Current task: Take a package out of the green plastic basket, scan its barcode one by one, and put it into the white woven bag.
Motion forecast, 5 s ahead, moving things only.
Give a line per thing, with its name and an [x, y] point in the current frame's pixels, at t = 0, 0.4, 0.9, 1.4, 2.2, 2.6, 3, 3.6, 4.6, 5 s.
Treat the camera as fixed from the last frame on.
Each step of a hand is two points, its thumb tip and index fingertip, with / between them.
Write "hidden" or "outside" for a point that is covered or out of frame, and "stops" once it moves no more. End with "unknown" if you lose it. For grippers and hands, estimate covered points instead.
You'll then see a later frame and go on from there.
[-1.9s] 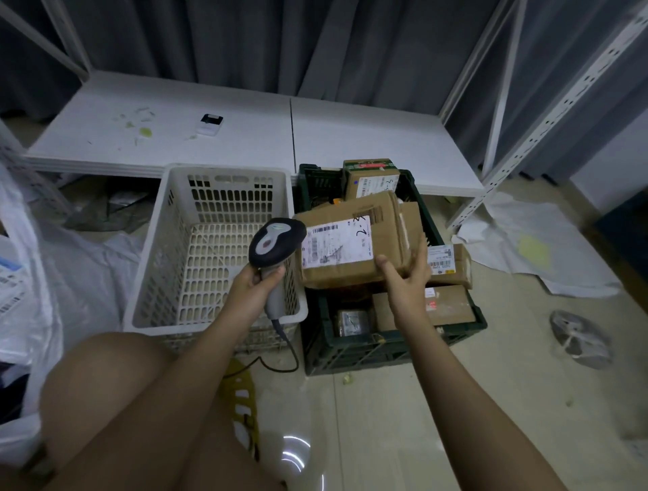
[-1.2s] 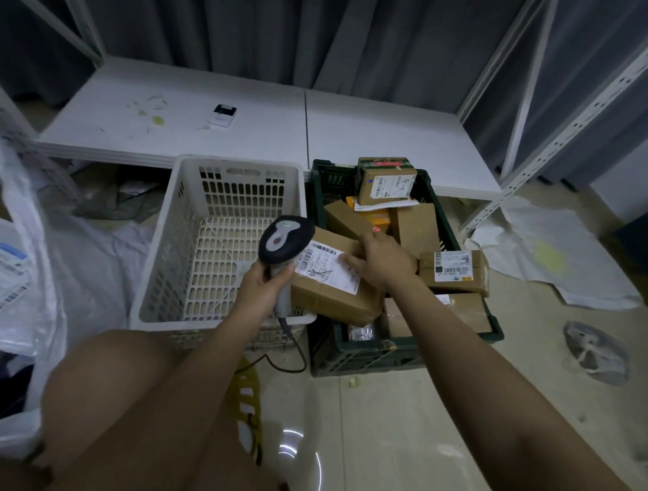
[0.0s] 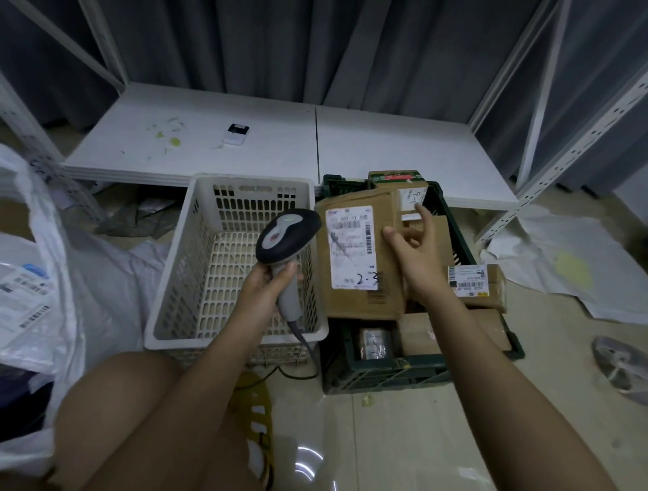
handheld barcode scanner: [287, 248] [295, 244] [315, 253] [314, 252] outside outside outside outside outside [159, 125]
large cardboard box with white label marked 2-3: [360, 254] [363, 253] [367, 252] [364, 252] [182, 116] outside outside [51, 263] stops
left hand: [292, 265]/[291, 249] [302, 261]/[300, 244] [321, 271]/[307, 240] [320, 271]/[307, 239] outside outside outside outside outside/[9, 215] [147, 159]/[164, 129]
right hand: [381, 230]/[411, 205] [381, 258]/[429, 223] [379, 254]/[428, 219] [378, 255]/[427, 222] [191, 114]/[295, 66] outside outside [51, 171]/[40, 179] [83, 203]/[74, 183] [167, 144]/[153, 136]

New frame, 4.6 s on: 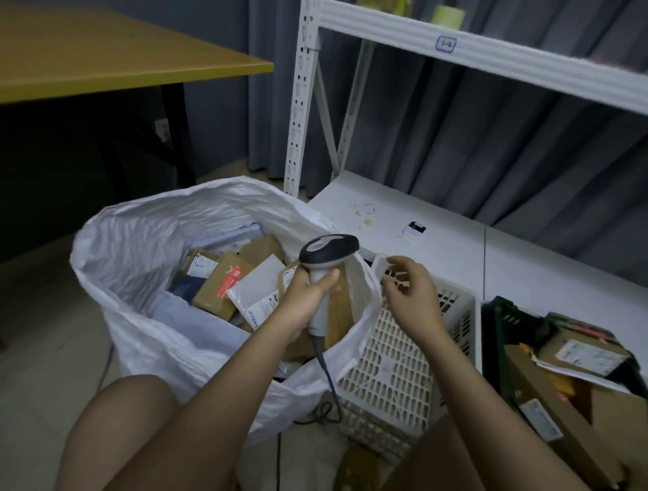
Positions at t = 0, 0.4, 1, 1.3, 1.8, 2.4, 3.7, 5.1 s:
handheld barcode scanner: [326, 260] [491, 257] outside outside outside outside outside [483, 274]
small cardboard box with white and yellow label: outside outside outside outside outside outside [495, 411] [370, 249]
left hand: [336, 270]/[332, 264] [483, 279]/[494, 261] outside outside outside outside [476, 397]/[464, 373] [350, 255]/[324, 232]
right hand: [384, 275]/[383, 260] [489, 270]/[471, 258] outside outside outside outside outside [456, 295]/[479, 277]

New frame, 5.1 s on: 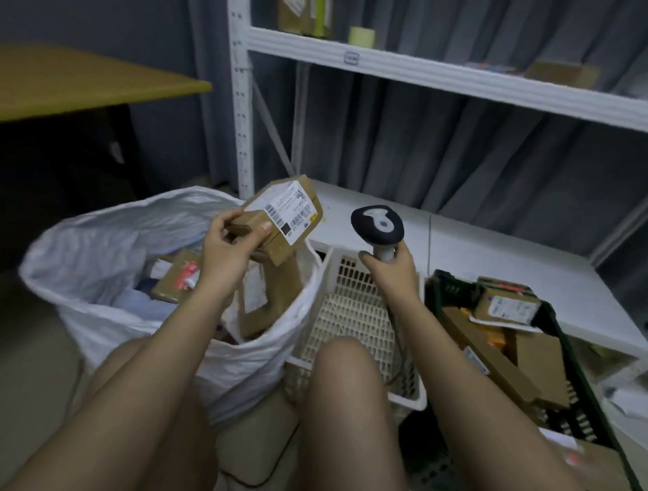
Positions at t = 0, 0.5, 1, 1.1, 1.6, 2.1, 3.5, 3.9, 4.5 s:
handheld barcode scanner: [380, 233] [315, 239] [306, 218] [306, 220] [297, 235] [396, 236] [641, 464] [546, 415] [511, 393]
small cardboard box with white and yellow label: [280, 218] [191, 232] [221, 245] [222, 247] [226, 247] [237, 246] stops
oblong cardboard box with red tape and white label: [577, 461] [577, 461] [577, 461] [577, 461] [577, 461] [577, 461] [539, 417] [473, 374] [436, 388]
left hand: [266, 224]/[245, 210] [185, 231]/[157, 215] [209, 266]/[207, 241] [211, 267]/[215, 245] [220, 261]/[216, 235] [324, 250]/[339, 242] [503, 393]/[491, 367] [432, 330]/[424, 336] [412, 354]/[397, 348]
right hand: [362, 252]/[378, 236] [297, 256]/[318, 248] [286, 236]/[300, 227] [287, 237]/[300, 228] [276, 244]/[292, 239] [373, 240]/[386, 242] [605, 444]/[620, 456] [523, 404]/[539, 413] [481, 398]/[503, 394]

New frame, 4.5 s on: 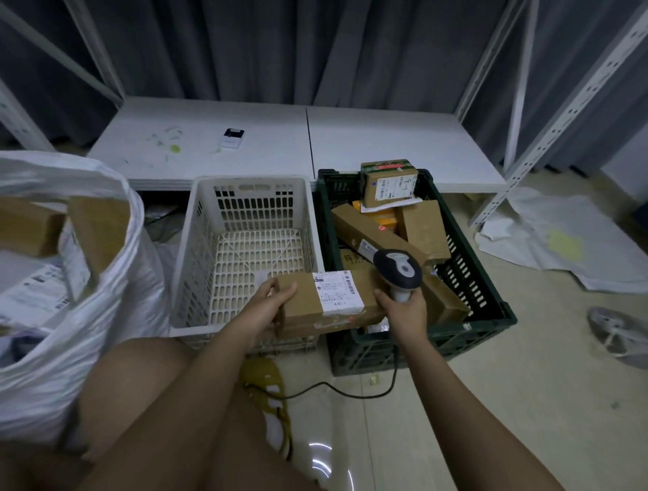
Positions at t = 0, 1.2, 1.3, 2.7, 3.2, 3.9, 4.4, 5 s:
handheld barcode scanner: [399, 274] [368, 254] [358, 256] [352, 281] [332, 239] [106, 165] [107, 177] [276, 184]
oblong cardboard box with red tape and white label: [330, 301] [325, 310] [323, 317] [285, 259] [254, 215] outside [7, 254] [49, 273]
left hand: [296, 278]/[285, 275] [310, 341]/[296, 312] [313, 344]/[302, 315] [288, 285]/[261, 263] [265, 247]/[228, 224] outside outside [157, 198]/[163, 188]
right hand: [375, 290]/[394, 277] [349, 277]/[368, 256] [342, 280]/[356, 256] [331, 297]/[345, 309] [309, 259]/[320, 254] [90, 193]/[113, 180] [105, 214]/[112, 190] [261, 203]/[273, 187]

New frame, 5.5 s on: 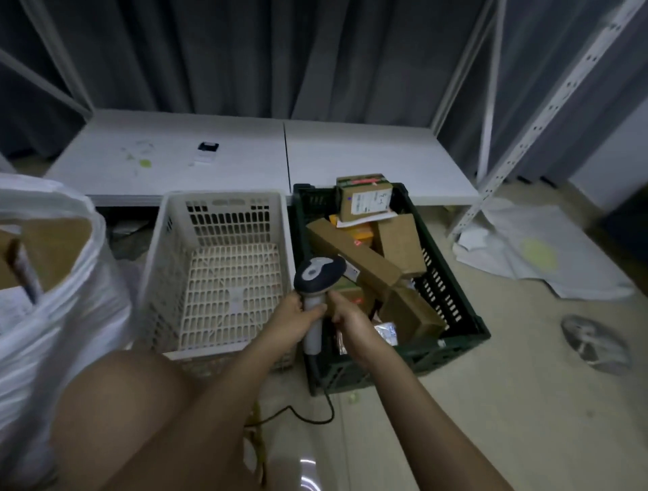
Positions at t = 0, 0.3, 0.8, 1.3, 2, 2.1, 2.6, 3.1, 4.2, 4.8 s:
handheld barcode scanner: [317, 285] [298, 275] [285, 264] [280, 272] [256, 286] [259, 285] [257, 286] [249, 288] [275, 298] [272, 293]
long narrow cardboard box with white label: [354, 257] [354, 254] [346, 258] [353, 268] [314, 303] [317, 302] [323, 298] [317, 298] [321, 323] [319, 324]
left hand: [324, 307]/[325, 295] [305, 291]/[302, 281] [292, 279]/[288, 269] [290, 288]/[287, 277] [266, 303]/[261, 294] [267, 304]/[262, 295] [265, 306]/[258, 293] [257, 308]/[251, 290] [286, 308]/[274, 292] [278, 305]/[267, 286]
right hand: [329, 310]/[312, 292] [362, 290]/[369, 271] [360, 286]/[373, 258] [360, 305]/[376, 274] [331, 314]/[325, 302] [315, 321]/[326, 304] [332, 315]/[332, 284] [300, 307]/[309, 272] [317, 314]/[325, 266] [316, 308]/[328, 247]

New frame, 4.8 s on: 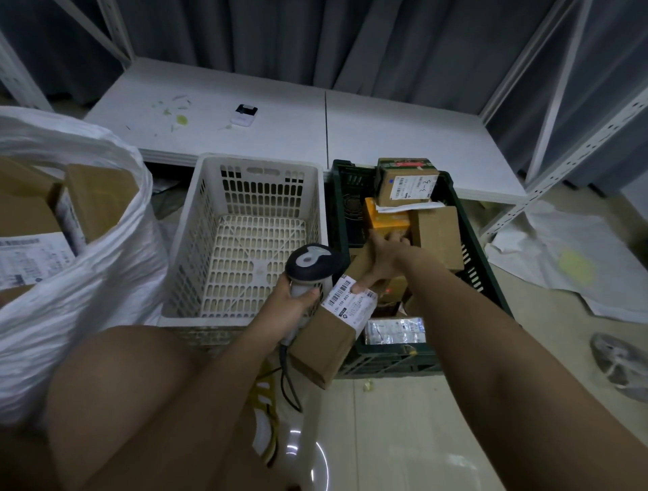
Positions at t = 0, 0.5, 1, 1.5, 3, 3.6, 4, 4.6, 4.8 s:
handheld barcode scanner: [311, 271] [306, 263] [299, 277] [314, 267] [260, 180] outside outside outside outside
long narrow cardboard box with white label: [347, 309] [361, 305] [356, 325] [359, 286] [326, 210] outside outside outside outside
left hand: [317, 284]/[306, 264] [308, 275]/[293, 253] [303, 289]/[287, 273] [314, 286]/[306, 263] [266, 206]/[248, 170] outside outside outside outside
right hand: [353, 292]/[369, 230] [381, 293]/[418, 276] [359, 315]/[369, 300] [372, 288]/[381, 263] [335, 229]/[357, 202] outside outside outside outside

